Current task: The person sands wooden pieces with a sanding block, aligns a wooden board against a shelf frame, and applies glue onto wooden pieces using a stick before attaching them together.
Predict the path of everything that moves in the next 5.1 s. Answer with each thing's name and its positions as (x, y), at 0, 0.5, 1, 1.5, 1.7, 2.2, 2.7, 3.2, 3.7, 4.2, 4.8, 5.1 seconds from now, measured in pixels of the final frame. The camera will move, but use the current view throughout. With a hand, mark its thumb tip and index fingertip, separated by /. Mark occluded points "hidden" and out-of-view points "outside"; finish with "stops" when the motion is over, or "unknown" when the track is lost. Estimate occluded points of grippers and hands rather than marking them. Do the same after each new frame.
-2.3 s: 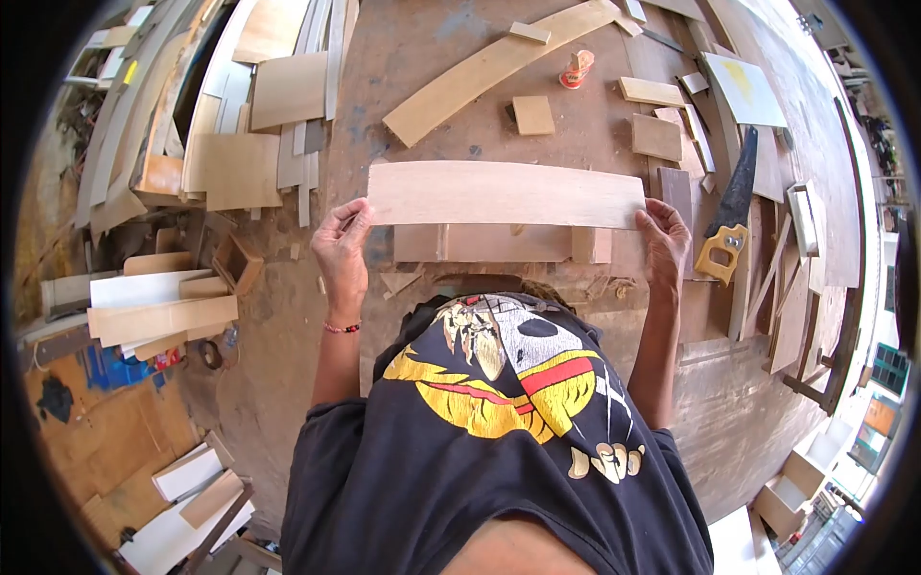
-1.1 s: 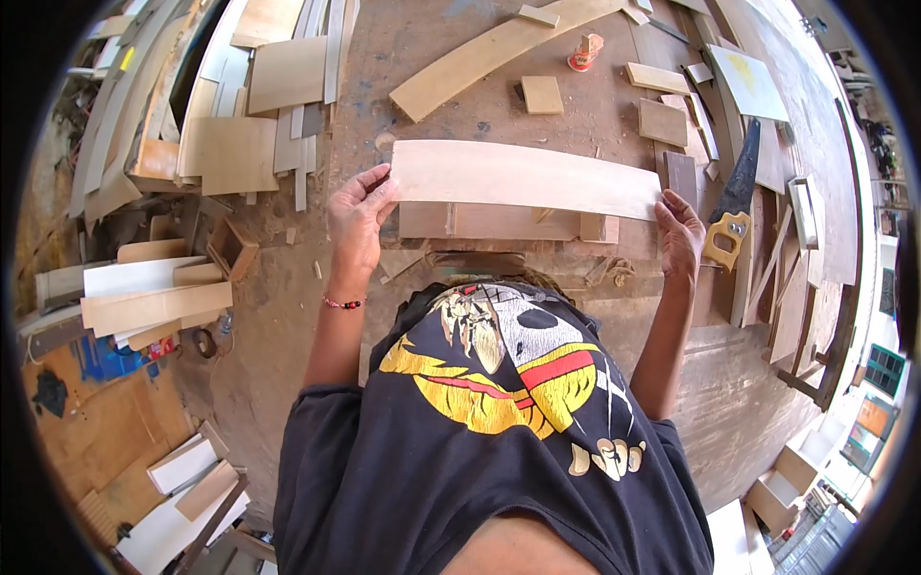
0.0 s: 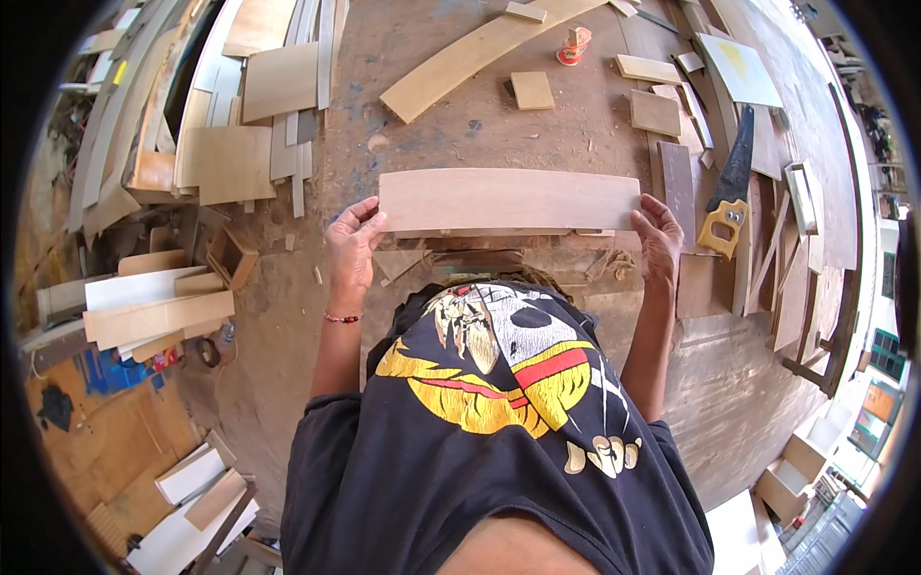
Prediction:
long pale plywood board: (509, 198) (508, 202) (512, 203) (519, 202) (517, 203) (517, 202) (511, 202) (512, 204) (496, 204) (483, 202) (490, 190) (499, 165)
left hand: (382, 215)/(375, 201) (383, 218)/(376, 204) (385, 214)/(383, 202) (382, 212)/(384, 200) (383, 214)/(383, 202) (375, 194)/(389, 198) (378, 172)/(412, 191) (376, 174)/(403, 187) (449, 243)/(440, 153) (409, 259)/(404, 248) (515, 255)/(496, 249) (518, 245)/(498, 243)
right hand: (632, 214)/(642, 197) (629, 214)/(639, 198) (631, 213)/(637, 200) (637, 209)/(637, 199) (633, 210)/(633, 200) (653, 193)/(622, 202) (646, 180)/(617, 197) (641, 181)/(629, 204) (537, 236)/(528, 155) (532, 243)/(513, 156) (507, 187)/(506, 180) (517, 160)/(512, 164)

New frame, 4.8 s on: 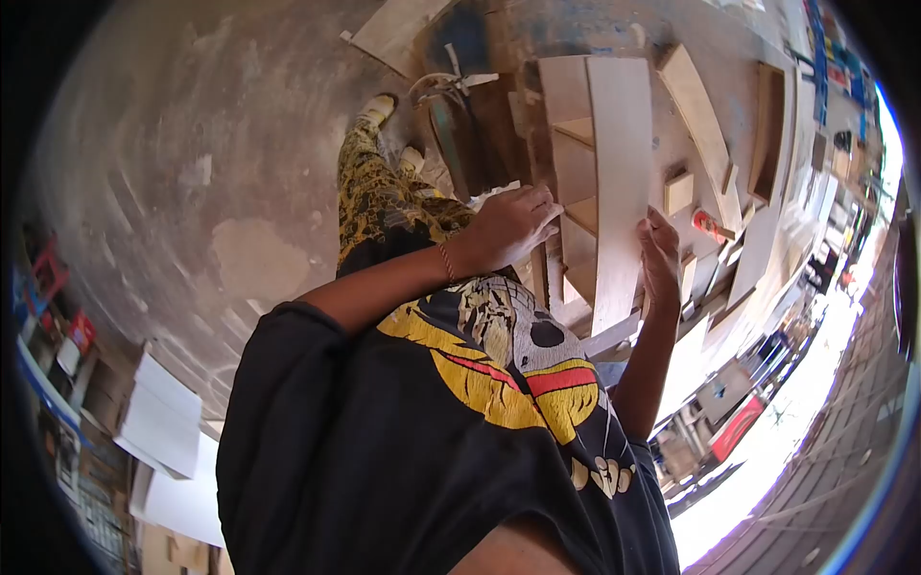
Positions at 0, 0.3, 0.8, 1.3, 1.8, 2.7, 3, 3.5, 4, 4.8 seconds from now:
long pale plywood board: (622, 187) (631, 183) (632, 182) (626, 181) (621, 184) hidden hidden hidden (609, 206) (599, 199)
left hand: (554, 232)/(559, 210) (561, 230)/(565, 208) (562, 224)/(567, 210) (559, 222)/(562, 212) (556, 224)/(565, 204) (553, 216)/(556, 204) (554, 216)/(556, 204) (553, 216)/(556, 204) (554, 214)/(556, 200) (545, 211)/(552, 201)
right hand: (641, 215)/(628, 200) (642, 204)/(631, 196) (628, 206)/(624, 191) (625, 205)/(622, 197) (618, 206)/(615, 197) unknown

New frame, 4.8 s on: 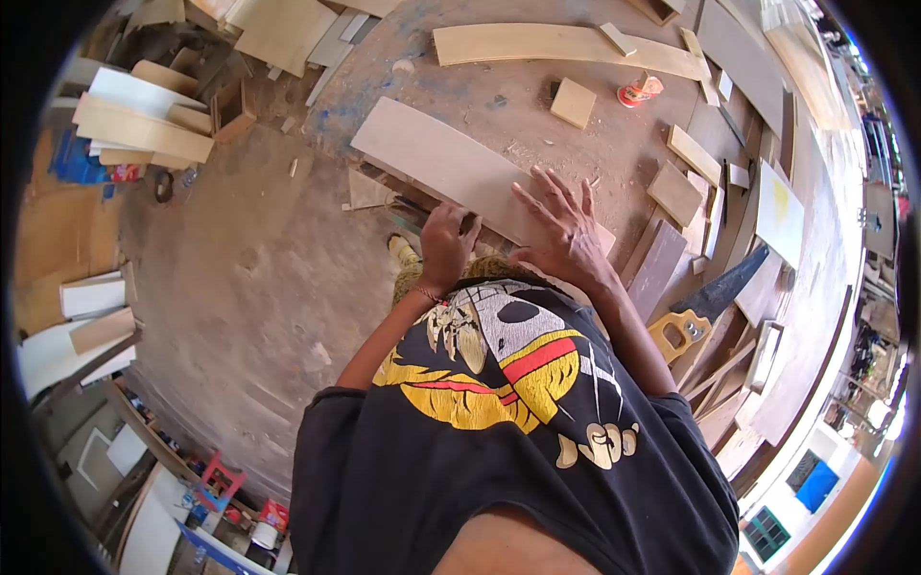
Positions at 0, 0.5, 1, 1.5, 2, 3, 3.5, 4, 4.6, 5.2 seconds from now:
long pale plywood board: (486, 175) (484, 176) (501, 189) (501, 189) (501, 189) (509, 192) (511, 193) (512, 194) (505, 187) (498, 173)
long pale plywood board: (411, 194) (411, 194) (411, 194) (411, 194) (411, 194) (411, 194) (411, 194) (411, 194) (411, 194) (463, 207)
left hand: (478, 221)/(470, 211) (478, 221)/(472, 212) (486, 222)/(474, 215) (464, 224)/(461, 213) (390, 212)/(390, 200) (435, 202)/(494, 154) (437, 204)/(496, 156) (436, 205)/(495, 155) (425, 183)/(448, 96) (365, 138)/(369, 135)
right hand: (514, 258)/(516, 185) (513, 256)/(512, 186) (591, 212)/(620, 172) (567, 287)/(571, 283) (470, 223)/(500, 219) (474, 212)/(490, 206) (474, 210)/(485, 208) (474, 207)/(483, 206) (486, 250)/(510, 247) (602, 272)/(598, 265)

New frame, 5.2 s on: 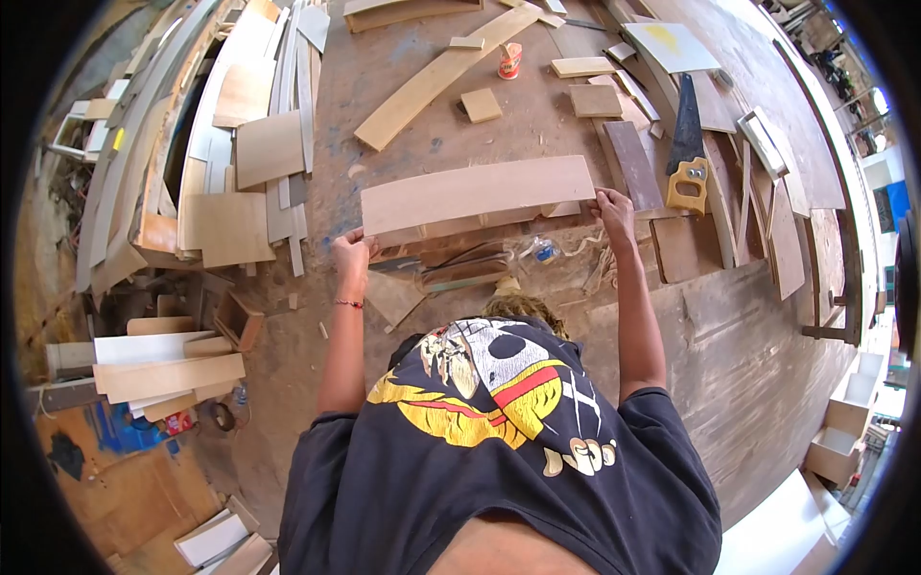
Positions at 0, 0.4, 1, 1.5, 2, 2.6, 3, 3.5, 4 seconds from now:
long pale plywood board: (478, 188) (476, 191) (483, 216) (477, 203) (465, 213) (465, 213) (465, 213) (463, 214) (467, 221)
long pale plywood board: (475, 223) (476, 224) (467, 180) (464, 154) (460, 157) (422, 151) (422, 151) (425, 154) (439, 156)
small wooden divider block: (422, 231) (422, 234) (411, 197) (408, 186) (403, 193) (403, 193) (403, 193) (403, 193) (398, 203)
small wooden divider block: (482, 218) (483, 220) (473, 178) (469, 164) (458, 170) stops
small wooden divider block: (551, 210) (552, 209) (547, 168) (537, 157) (529, 169) stops
left hand: (371, 234)/(373, 230) (374, 238)/(376, 237) (367, 222)/(367, 220) (357, 185)/(358, 181) (350, 192)/(350, 184) (389, 231)/(366, 202) (398, 220)/(347, 220) (418, 201)/(400, 231) (419, 205)/(410, 223)
right hand: (599, 191)/(593, 190) (591, 176)/(581, 184) (585, 158)/(576, 170) (576, 136)/(569, 140) (585, 142)/(581, 139) (499, 125)/(493, 111) (469, 131)/(460, 118) (403, 168)/(372, 172) (399, 181)/(387, 187)

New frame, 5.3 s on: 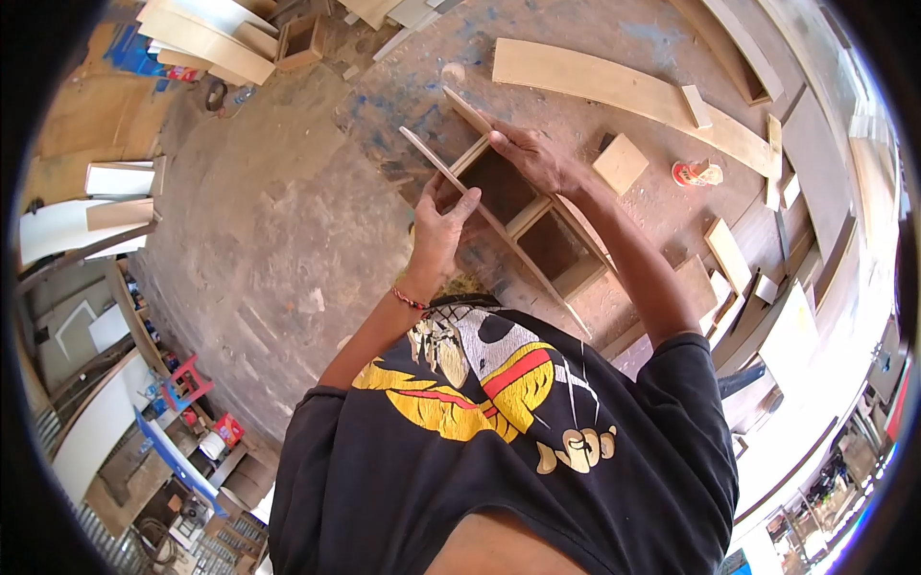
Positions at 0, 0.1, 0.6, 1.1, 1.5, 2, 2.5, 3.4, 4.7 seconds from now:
long pale plywood board: (537, 175) (537, 177) (536, 179) (539, 188) (547, 188) (548, 190) (545, 189) (546, 190) (556, 192)
left hand: (475, 189)/(454, 172) (475, 190)/(454, 172) (475, 189)/(454, 172) (481, 208)/(475, 202) (515, 239)/(517, 242) (521, 239)/(524, 240) (520, 239)/(522, 240) (556, 283)/(562, 291) (545, 292)/(624, 250)
right hand: (487, 138)/(478, 117) (489, 136)/(479, 116) (489, 134)/(476, 111) (532, 196)/(515, 161) (557, 196)/(548, 166) (564, 193)/(545, 181) (557, 194)/(542, 186) (609, 251)/(588, 239) (574, 310)/(655, 284)

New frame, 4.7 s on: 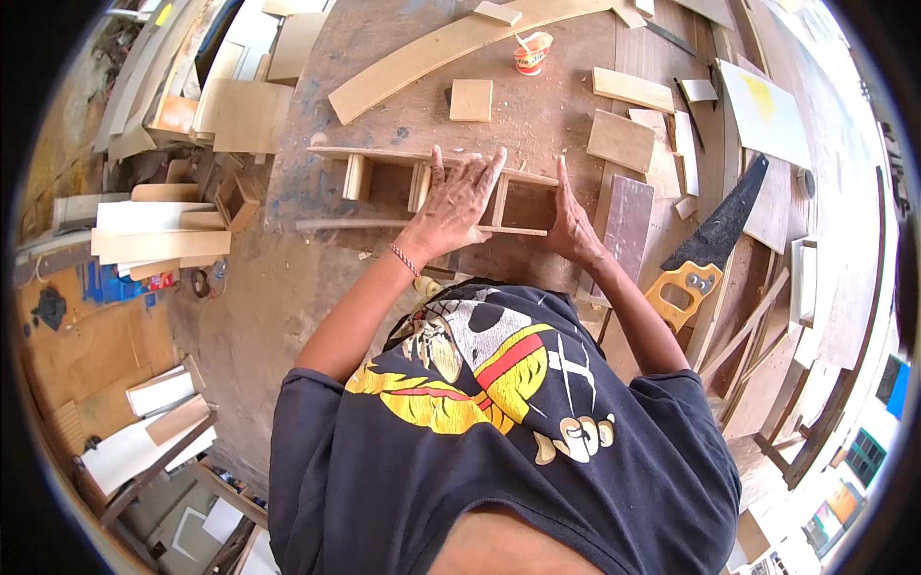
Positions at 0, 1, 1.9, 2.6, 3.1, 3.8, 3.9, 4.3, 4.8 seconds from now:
long pale plywood board: (420, 224) (405, 233) (406, 239) (406, 238) (409, 226) (412, 243) (413, 244) (415, 245) (413, 230)
small wooden divider block: (499, 201) (497, 206) (562, 110) (569, 96) (569, 96) (569, 96) (569, 96) (569, 96) hidden
square wooden block: (471, 101) (471, 101) (471, 101) (478, 90) (527, 118) (520, 123) (519, 124) (507, 126) (482, 112)
left hand: (484, 236)/(500, 150) (438, 249)/(437, 222) (432, 249)/(432, 229) (428, 249)/(436, 237) (437, 239)/(440, 224) (442, 260)/(446, 255) (442, 266)/(447, 261) (440, 268)/(442, 255) (481, 128)/(462, 110)
right hand: (528, 234)/(566, 157) (513, 203)/(488, 199) (571, 96)/(580, 73) (479, 114)/(490, 68) (557, 106)/(510, 99) (543, 110)/(512, 100) (543, 109)/(512, 100) (522, 125)/(503, 93) (508, 79)/(520, 52)

